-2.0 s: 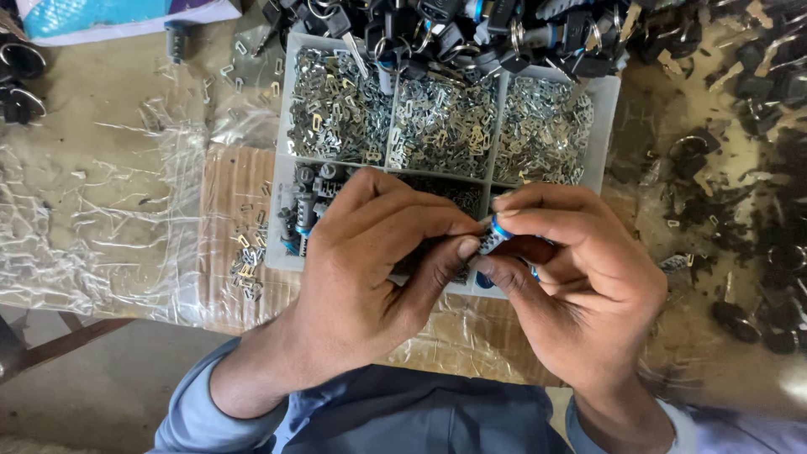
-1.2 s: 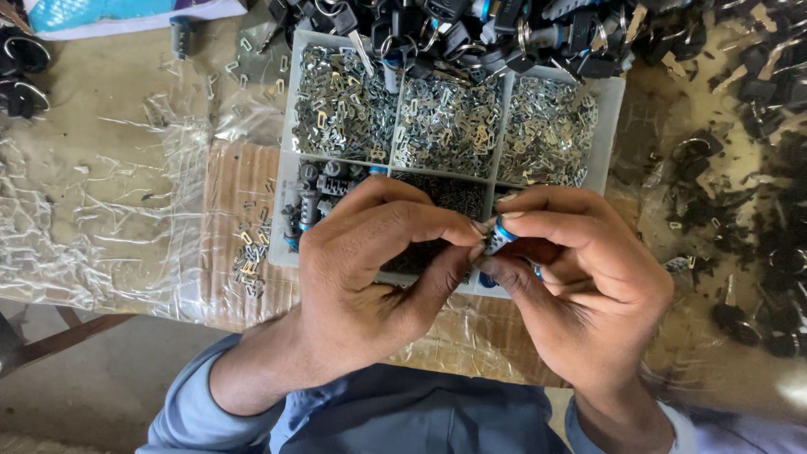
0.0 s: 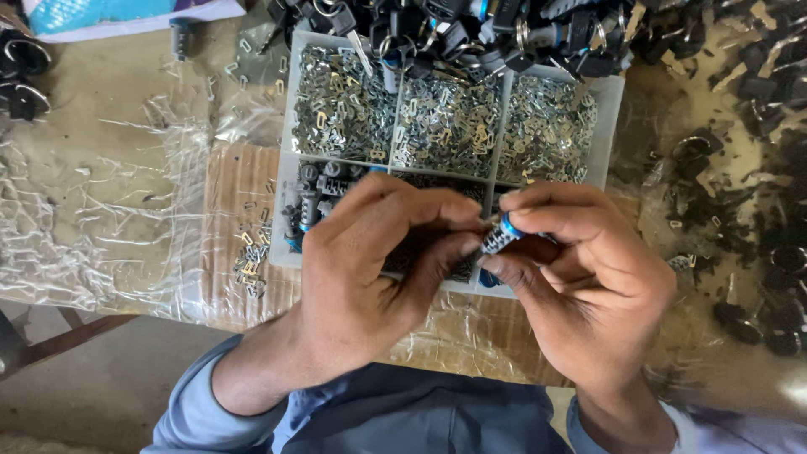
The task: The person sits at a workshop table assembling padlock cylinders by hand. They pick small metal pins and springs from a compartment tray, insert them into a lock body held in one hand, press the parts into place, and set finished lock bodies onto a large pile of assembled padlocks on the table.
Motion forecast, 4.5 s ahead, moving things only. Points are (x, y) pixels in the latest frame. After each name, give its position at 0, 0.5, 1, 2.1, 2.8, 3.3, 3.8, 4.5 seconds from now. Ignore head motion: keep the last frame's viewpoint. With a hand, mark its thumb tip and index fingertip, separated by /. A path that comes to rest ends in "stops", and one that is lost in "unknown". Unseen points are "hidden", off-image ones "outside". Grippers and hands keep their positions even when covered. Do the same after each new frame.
grey lock cylinder with blue cap: (501, 235) (499, 241) (532, 226) (500, 249) (491, 246) (503, 235) (531, 398) (532, 393)
left hand: (461, 238)/(455, 210) (476, 262)/(467, 252) (465, 225)/(450, 215) (469, 263)/(462, 243) (462, 265)/(456, 221) (440, 234)/(425, 217) (519, 280)/(541, 255) (407, 381)/(427, 375)
right hand: (499, 249)/(524, 214) (501, 252)/(523, 235) (525, 248)/(551, 197) (498, 256)/(515, 227) (496, 259)/(502, 225) (498, 249)/(518, 205) (505, 425)/(538, 387) (520, 411)/(547, 384)

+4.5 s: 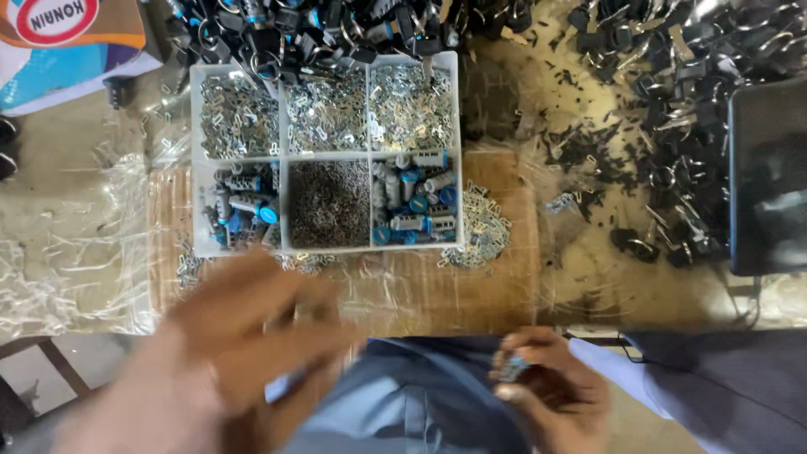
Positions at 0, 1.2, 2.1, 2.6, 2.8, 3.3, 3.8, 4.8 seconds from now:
grey lock cylinder with blue cap: (511, 370) (429, 389) (432, 390) (429, 373) (428, 371) (424, 400) (447, 382) (422, 370)
left hand: (349, 348)/(363, 337) (337, 324)/(327, 293) (383, 347)/(359, 288) (391, 381)/(387, 373) (392, 379)/(396, 363) (397, 407)/(390, 394) (363, 332)/(352, 281) (387, 388)/(374, 376)
right hand: (504, 391)/(521, 356) (417, 417)/(430, 364) (417, 411)/(432, 373) (420, 401)/(431, 352) (420, 396)/(427, 351) (424, 435)/(420, 380) (439, 409)/(445, 358) (418, 393)/(426, 346)

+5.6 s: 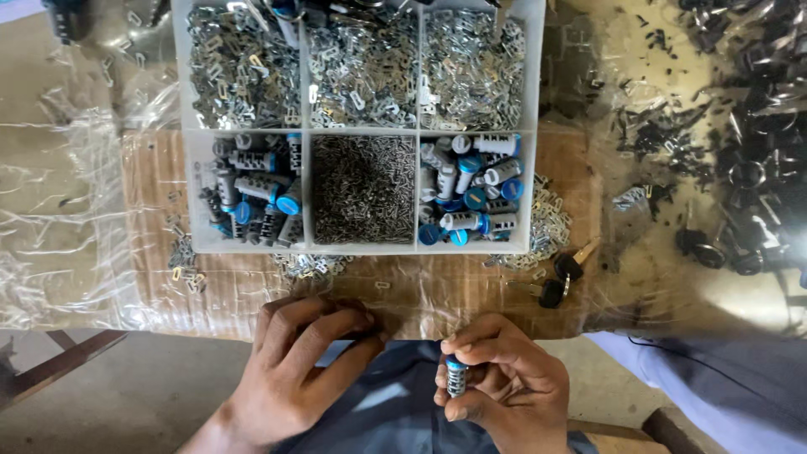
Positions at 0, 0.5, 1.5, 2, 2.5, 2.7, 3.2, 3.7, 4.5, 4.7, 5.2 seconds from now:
grey lock cylinder with blue cap: (456, 376) (464, 370) (481, 371) (489, 372) (440, 358) (424, 366) (381, 386) (407, 378) (428, 378) (420, 389) (426, 362)
left hand: (365, 361)/(377, 335) (380, 366)/(393, 335) (413, 398)/(431, 371) (421, 362)/(434, 338) (415, 378)/(427, 367) (405, 404)/(416, 391) (308, 318)/(257, 275) (310, 344)/(332, 327) (388, 330)/(381, 306) (402, 339)/(378, 266) (407, 384)/(402, 375)
right hand: (447, 400)/(461, 349) (460, 393)/(472, 344) (446, 435)/(454, 380) (469, 398)/(490, 347) (440, 393)/(454, 344) (419, 424)/(420, 377) (415, 403)/(416, 349) (420, 401)/(430, 344) (430, 398)/(435, 349) (431, 405)/(441, 353) (434, 388)/(445, 337)

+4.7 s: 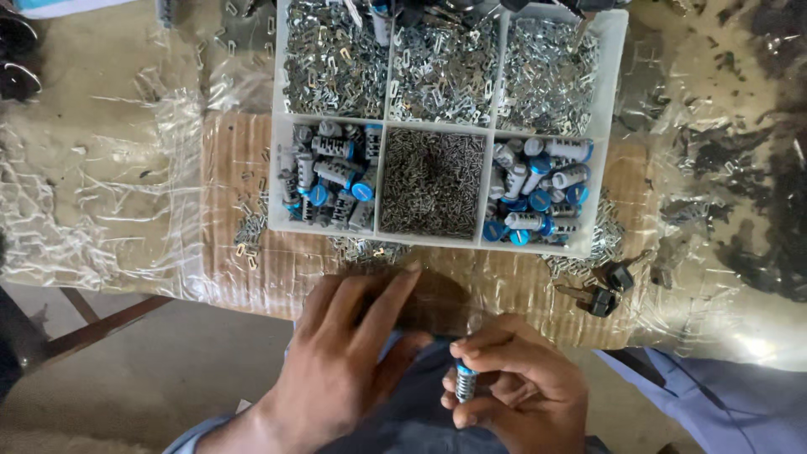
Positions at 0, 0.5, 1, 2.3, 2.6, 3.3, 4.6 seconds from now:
grey lock cylinder with blue cap: (465, 381) (470, 356) (539, 404) (456, 384) (470, 285) outside outside
pair of black-headed keys on a ring: (609, 289) (609, 289) (609, 289) (416, 393) hidden hidden hidden
left hand: (433, 337)/(417, 263) (438, 380)/(436, 370) (489, 419)/(500, 349) (408, 382)/(390, 384) outside outside (450, 201)/(453, 178)
right hand: (457, 405)/(471, 354) (459, 389)/(475, 340) (510, 430)/(512, 380) (459, 380)/(459, 354) (486, 362)/(493, 332) (541, 231)/(504, 186) (494, 228)/(516, 170)

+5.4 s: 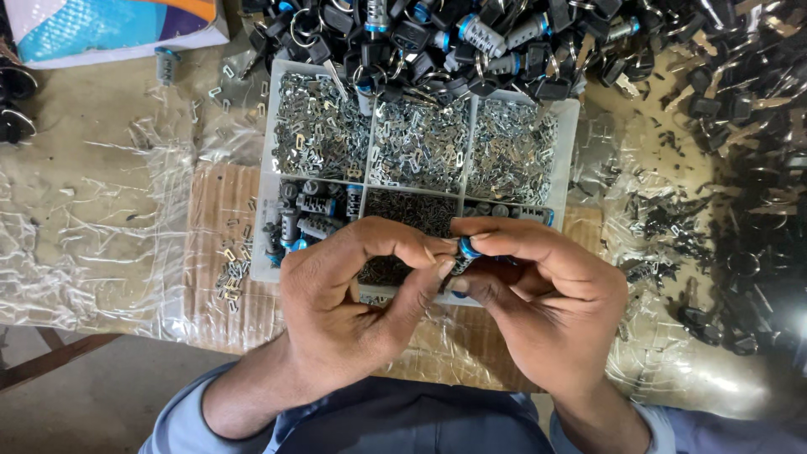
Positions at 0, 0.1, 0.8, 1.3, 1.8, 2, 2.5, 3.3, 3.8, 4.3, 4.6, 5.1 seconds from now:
grey lock cylinder with blue cap: (463, 256) (464, 256) (468, 245) (463, 251) (474, 238) (470, 244) (472, 242) (466, 251) (460, 242) (448, 245) (389, 239) (385, 224)
left hand: (435, 267)/(419, 258) (436, 271)/(417, 260) (422, 250)/(423, 225) (442, 266)/(435, 252) (436, 239)/(424, 230) (428, 246)/(414, 221) (420, 235)/(408, 223) (435, 266)/(435, 248) (422, 242)/(413, 230) (421, 242)/(418, 206) (382, 251)/(365, 224) (377, 226)/(367, 206)
right hand: (472, 270)/(481, 238) (473, 272)/(481, 240) (469, 268)/(485, 228) (470, 270)/(478, 242) (471, 264)/(488, 216) (465, 270)/(485, 226) (467, 266)/(487, 220) (468, 270)/(483, 238) (454, 264)/(472, 223) (442, 269)/(461, 223) (400, 282)/(420, 242) (402, 417)/(415, 409)

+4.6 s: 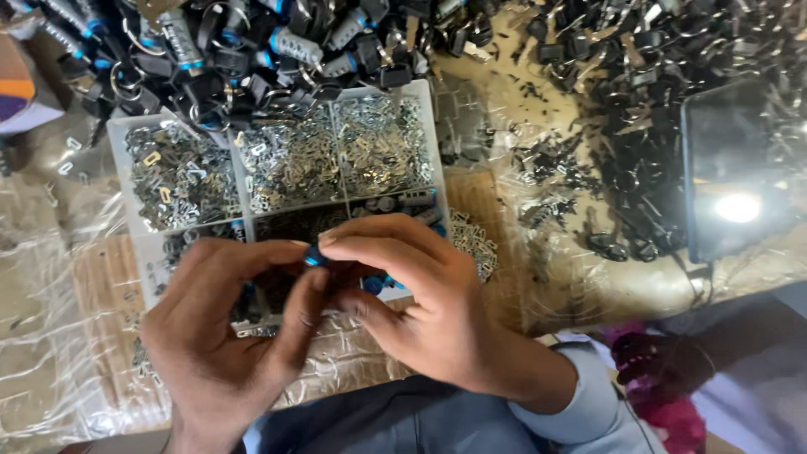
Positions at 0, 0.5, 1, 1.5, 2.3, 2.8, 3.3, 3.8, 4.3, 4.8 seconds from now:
grey lock cylinder with blue cap: (315, 257) (316, 243) (325, 247) (310, 241) (326, 248) (324, 248) (325, 247) (319, 242) (320, 255) (396, 292)
black smartphone: (734, 170) (734, 170) (734, 170) (734, 170) (710, 207) (690, 206) (702, 214) stops
left hand: (313, 271)/(288, 250) (308, 248)/(291, 231) (321, 253)/(304, 236) (303, 247)/(287, 228) (322, 253)/(308, 235) (320, 256)/(309, 238) (322, 254)/(307, 235) (317, 249)/(305, 230) (319, 271)/(301, 249) (383, 324)/(372, 286)
right hand: (341, 295)/(342, 250) (396, 423)/(405, 410) (519, 450)/(521, 445) (727, 278)/(746, 274) (695, 277)/(715, 268) (687, 265)/(711, 254) (732, 245)/(746, 234) (715, 248)/(744, 240) (371, 287)/(357, 248) (406, 290)/(396, 265)

